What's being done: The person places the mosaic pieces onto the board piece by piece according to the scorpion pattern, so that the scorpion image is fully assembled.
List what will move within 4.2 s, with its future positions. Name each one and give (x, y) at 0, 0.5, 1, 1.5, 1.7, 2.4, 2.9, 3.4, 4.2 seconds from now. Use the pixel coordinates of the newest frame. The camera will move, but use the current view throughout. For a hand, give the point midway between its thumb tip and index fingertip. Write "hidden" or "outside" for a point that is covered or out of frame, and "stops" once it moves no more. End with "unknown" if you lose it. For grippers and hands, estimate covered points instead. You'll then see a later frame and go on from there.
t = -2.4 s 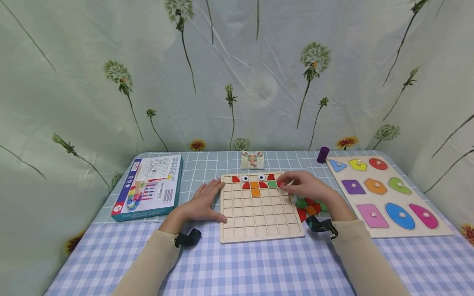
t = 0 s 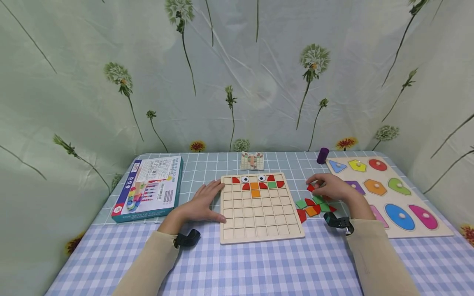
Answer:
red quarter-circle mosaic piece: (311, 188) (309, 190) (308, 191) (304, 188) (302, 185) (290, 189) (280, 186) (265, 185) (246, 186)
right hand: (308, 191) (309, 191) (309, 193) (305, 190) (301, 185) (288, 190) (278, 188) (264, 187) (245, 187)

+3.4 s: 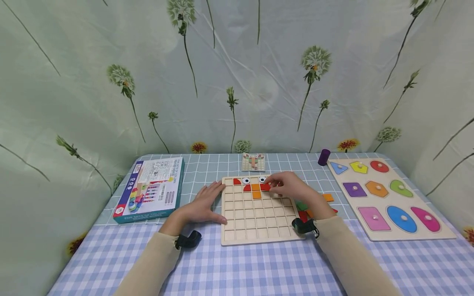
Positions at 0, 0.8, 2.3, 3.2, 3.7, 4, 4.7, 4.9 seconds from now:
red quarter-circle mosaic piece: (266, 187) (248, 187) (231, 189) stops
right hand: (265, 189) (246, 188) (229, 190) (227, 190) (228, 189) (230, 187) (251, 183) (260, 181)

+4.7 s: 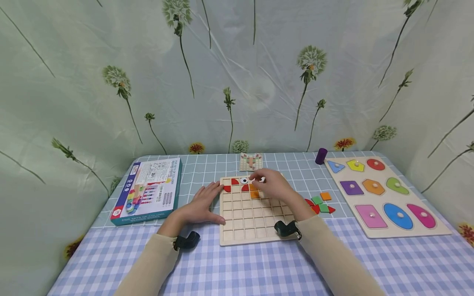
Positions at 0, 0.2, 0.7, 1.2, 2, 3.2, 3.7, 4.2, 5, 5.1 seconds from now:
green square mosaic piece: (300, 204) (300, 204) (300, 204) (300, 204) (298, 203) (291, 188) (285, 186) (276, 184) (253, 185) (250, 184)
right hand: (249, 183) (258, 181) (275, 181) (289, 187) (297, 205) (291, 186) (284, 184) (275, 184) (252, 186) (249, 186)

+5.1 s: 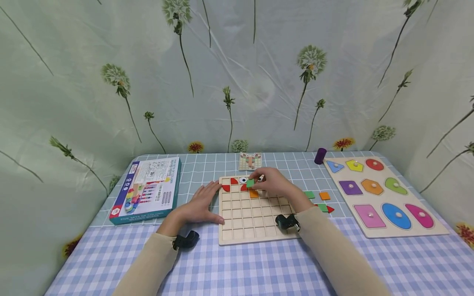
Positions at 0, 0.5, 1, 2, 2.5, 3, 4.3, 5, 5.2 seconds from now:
green square mosaic piece: (250, 183) (241, 186) (236, 187) stops
right hand: (248, 185) (238, 187) (234, 188) (234, 190) (241, 189) (262, 189) (300, 189) (302, 195) (302, 194)

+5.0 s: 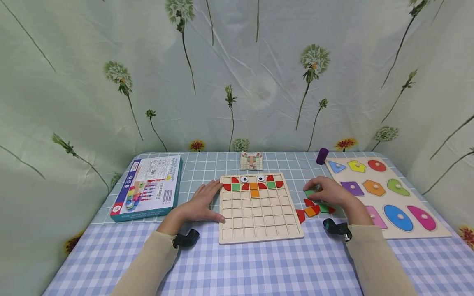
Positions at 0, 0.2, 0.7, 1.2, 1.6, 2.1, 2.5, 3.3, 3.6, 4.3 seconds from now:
green square mosaic piece: (310, 193) (309, 192) (306, 186) (302, 183) (291, 185) (278, 187) (269, 186) (251, 191) (248, 192) (245, 194)
right hand: (304, 195) (303, 194) (300, 190) (295, 185) (287, 185) (276, 188) (266, 187) (249, 193) (245, 194) (244, 195)

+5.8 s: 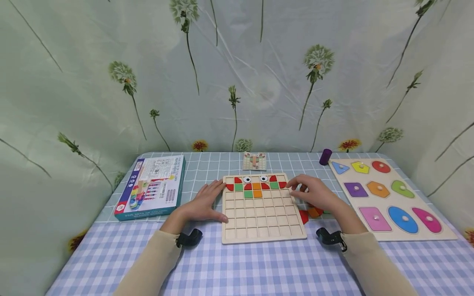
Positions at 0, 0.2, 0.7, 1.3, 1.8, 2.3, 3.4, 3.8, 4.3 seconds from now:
green square mosaic piece: hidden (327, 210) (327, 210) (326, 209) (322, 202) (315, 194) (283, 185) (275, 187) (270, 191)
right hand: (288, 192) (296, 193) (310, 198) (320, 209) (317, 205) (311, 196) (282, 185) (274, 188) (269, 193)

